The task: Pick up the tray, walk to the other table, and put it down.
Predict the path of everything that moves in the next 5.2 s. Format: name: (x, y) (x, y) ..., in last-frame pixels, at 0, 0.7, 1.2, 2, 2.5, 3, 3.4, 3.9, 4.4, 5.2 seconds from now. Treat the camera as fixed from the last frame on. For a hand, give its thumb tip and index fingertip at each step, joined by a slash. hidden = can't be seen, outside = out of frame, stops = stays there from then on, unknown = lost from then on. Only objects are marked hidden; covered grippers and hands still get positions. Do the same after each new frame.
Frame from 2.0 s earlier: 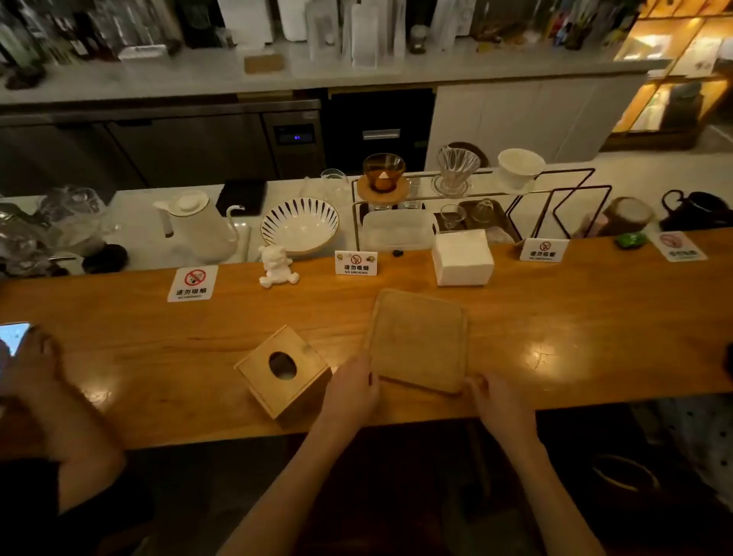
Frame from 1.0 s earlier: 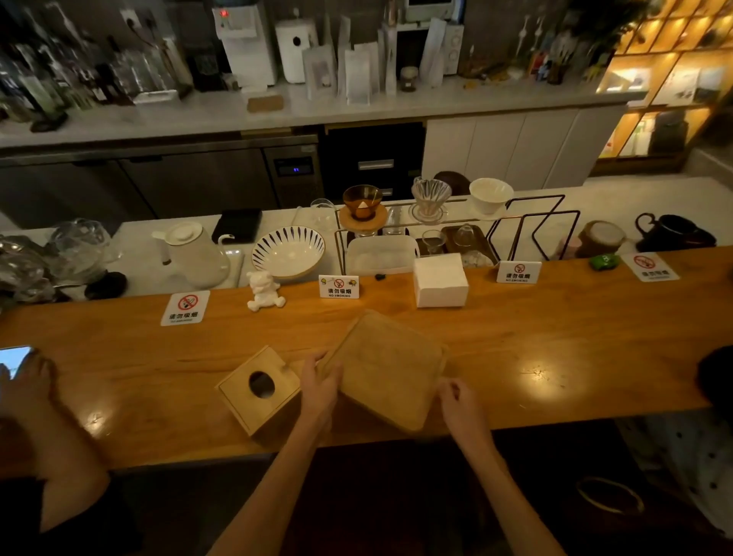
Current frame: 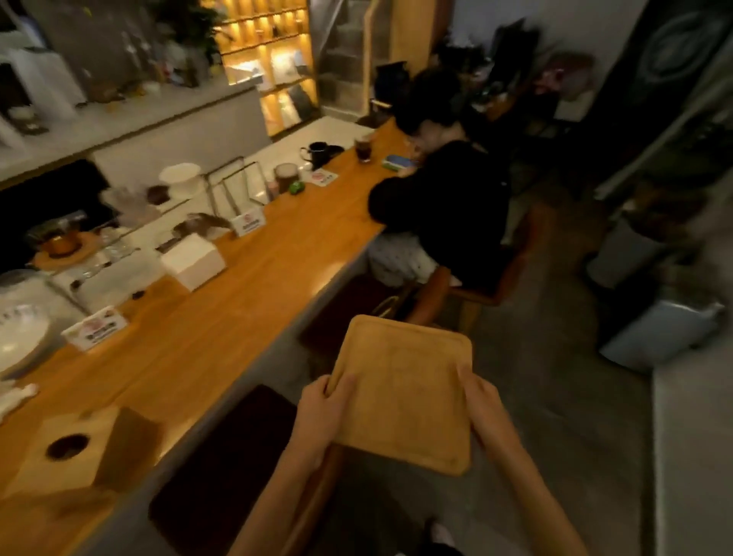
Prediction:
square wooden tray: (403, 390) (693, 286) (676, 206) (630, 118) (551, 100) (491, 81) (447, 76) (413, 85) (415, 97) (414, 129)
left hand: (355, 368)/(354, 386) (649, 258)/(634, 262) (644, 201)/(633, 205) (610, 118)/(601, 125) (537, 106)/(527, 116) (483, 82)/(473, 89) (446, 78)/(440, 84) (418, 87)/(415, 89) (431, 99)/(430, 104) (427, 132)/(429, 139)
right hand: (458, 361)/(445, 371) outside/(718, 325) (703, 218)/(690, 237) (646, 123)/(644, 137) (561, 101)/(567, 104) (496, 84)/(501, 88) (444, 78)/(450, 78) (406, 84)/(399, 89) (403, 93)/(399, 99) (402, 122)/(393, 127)

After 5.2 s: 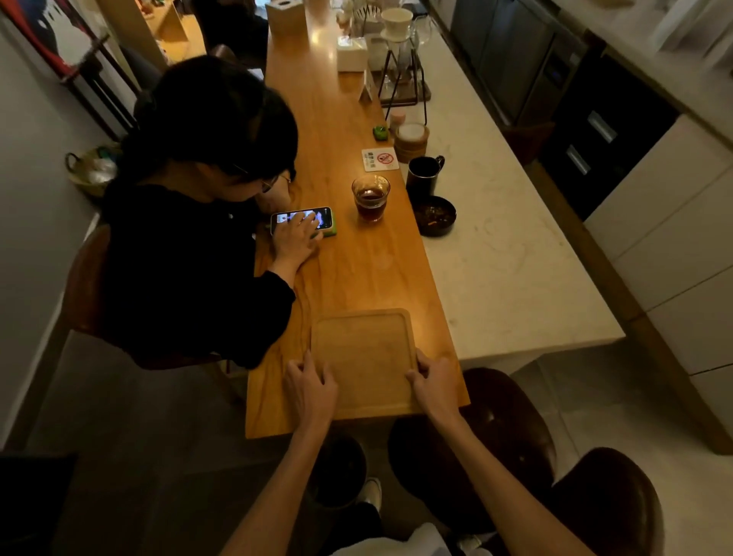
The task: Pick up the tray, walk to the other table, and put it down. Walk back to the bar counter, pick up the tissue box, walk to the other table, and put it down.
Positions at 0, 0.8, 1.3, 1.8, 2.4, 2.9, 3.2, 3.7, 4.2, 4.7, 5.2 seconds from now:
square wooden tray: (364, 362) (356, 367) (341, 370) stops
left hand: (328, 365)/(316, 359) (328, 428)/(314, 381) (312, 434)/(297, 385) (313, 433)/(299, 384) (316, 429)/(298, 381) (315, 431)/(300, 383) (315, 431)/(301, 384) (314, 432)/(300, 385) (311, 427)/(278, 383) (306, 429)/(286, 385) (298, 427)/(293, 418)
right hand: (407, 368)/(419, 348) (405, 419)/(400, 378) (392, 420)/(387, 380) (392, 419)/(389, 380) (393, 423)/(390, 384) (392, 424)/(391, 385) (393, 423)/(391, 384) (394, 423)/(391, 384) (382, 424)/(412, 374) (386, 418)/(407, 377) (396, 421)/(398, 418)

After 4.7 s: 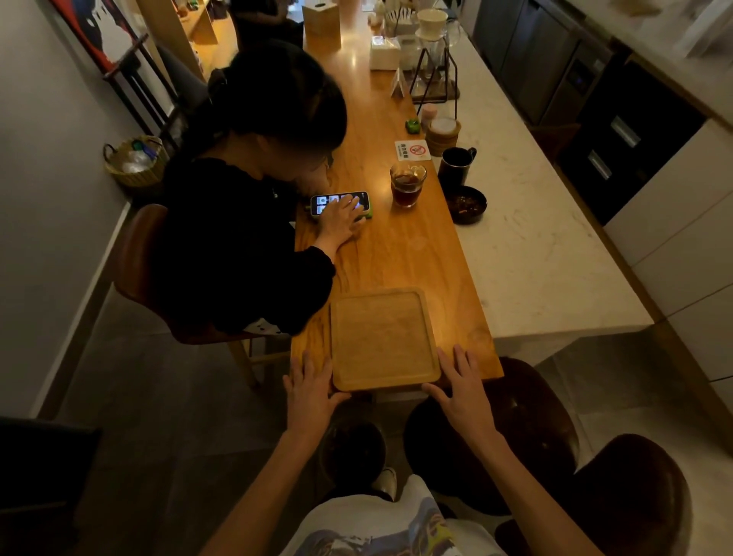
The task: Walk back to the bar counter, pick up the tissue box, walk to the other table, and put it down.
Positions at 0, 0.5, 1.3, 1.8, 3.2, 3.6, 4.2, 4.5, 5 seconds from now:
left hand: (348, 391)/(329, 350) (345, 383)/(338, 377) outside outside (134, 43)/(141, 50) (194, 8)/(202, 13) outside outside outside/(330, 10)
right hand: (424, 383)/(443, 348) (438, 381)/(437, 381) outside outside (170, 62)/(182, 71) (214, 22)/(219, 32) (274, 17)/(272, 26) (305, 1)/(311, 12) (323, 5)/(325, 19)

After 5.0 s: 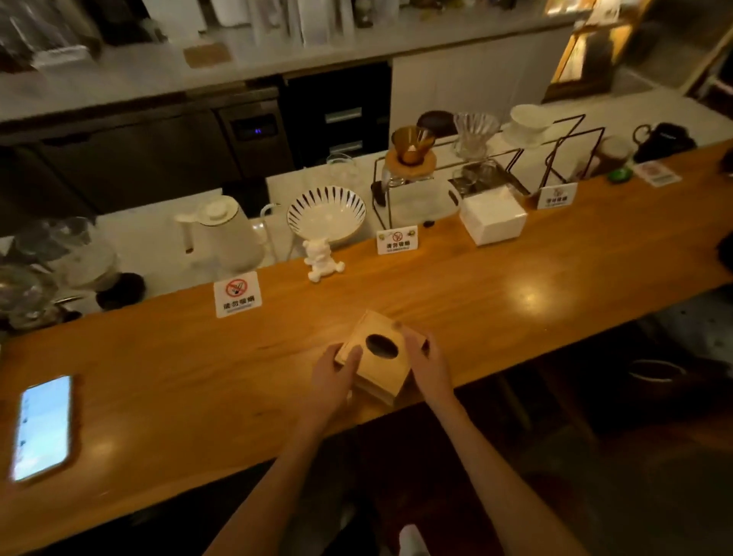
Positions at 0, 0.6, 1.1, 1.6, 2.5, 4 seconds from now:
wooden tissue box with oval hole: (380, 355) (435, 377) outside outside outside outside
left hand: (358, 346)/(348, 344) (430, 340)/(413, 329) outside outside outside outside
right hand: (406, 332)/(409, 336) (489, 360)/(473, 367) outside outside outside outside

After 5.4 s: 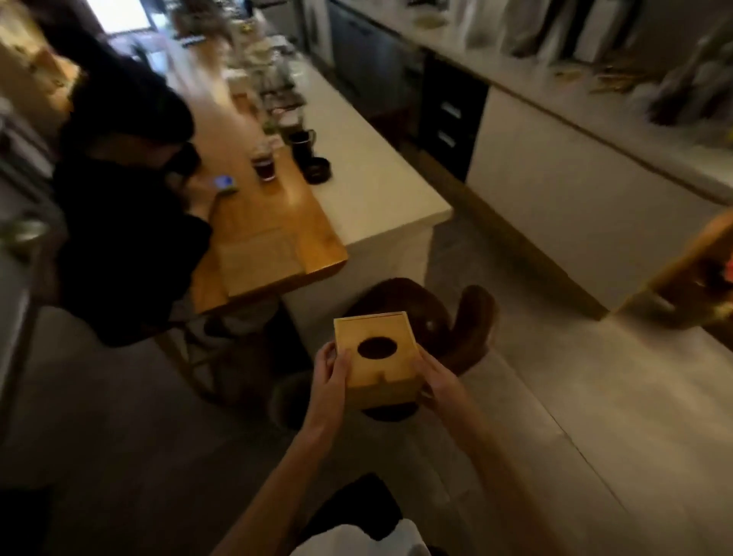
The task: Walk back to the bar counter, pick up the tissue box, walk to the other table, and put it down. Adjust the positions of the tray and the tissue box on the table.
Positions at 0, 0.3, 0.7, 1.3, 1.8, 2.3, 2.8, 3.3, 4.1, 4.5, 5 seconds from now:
wooden tissue box with oval hole: (377, 358) (337, 322) (315, 218) (316, 223) (316, 230) (319, 236) (320, 239) (320, 240) (322, 244) (323, 244) (319, 235)
left hand: (345, 349)/(340, 338) (308, 320)/(302, 314) (293, 211)/(299, 215) (301, 221)/(297, 223) (300, 230)/(301, 231) (319, 265)/(293, 234) (312, 275)/(295, 238) (311, 276)/(295, 234) (296, 276)/(288, 259) (296, 275)/(287, 256) (237, 284)/(216, 279)
right hand: (409, 355)/(403, 340) (360, 319)/(354, 307) (333, 217)/(336, 209) (331, 218)/(331, 208) (330, 224)/(332, 217) (347, 267)/(338, 246) (348, 261)/(339, 250) (348, 263)/(339, 253) (348, 261)/(341, 254) (350, 261)/(345, 249) (349, 214)/(338, 234)

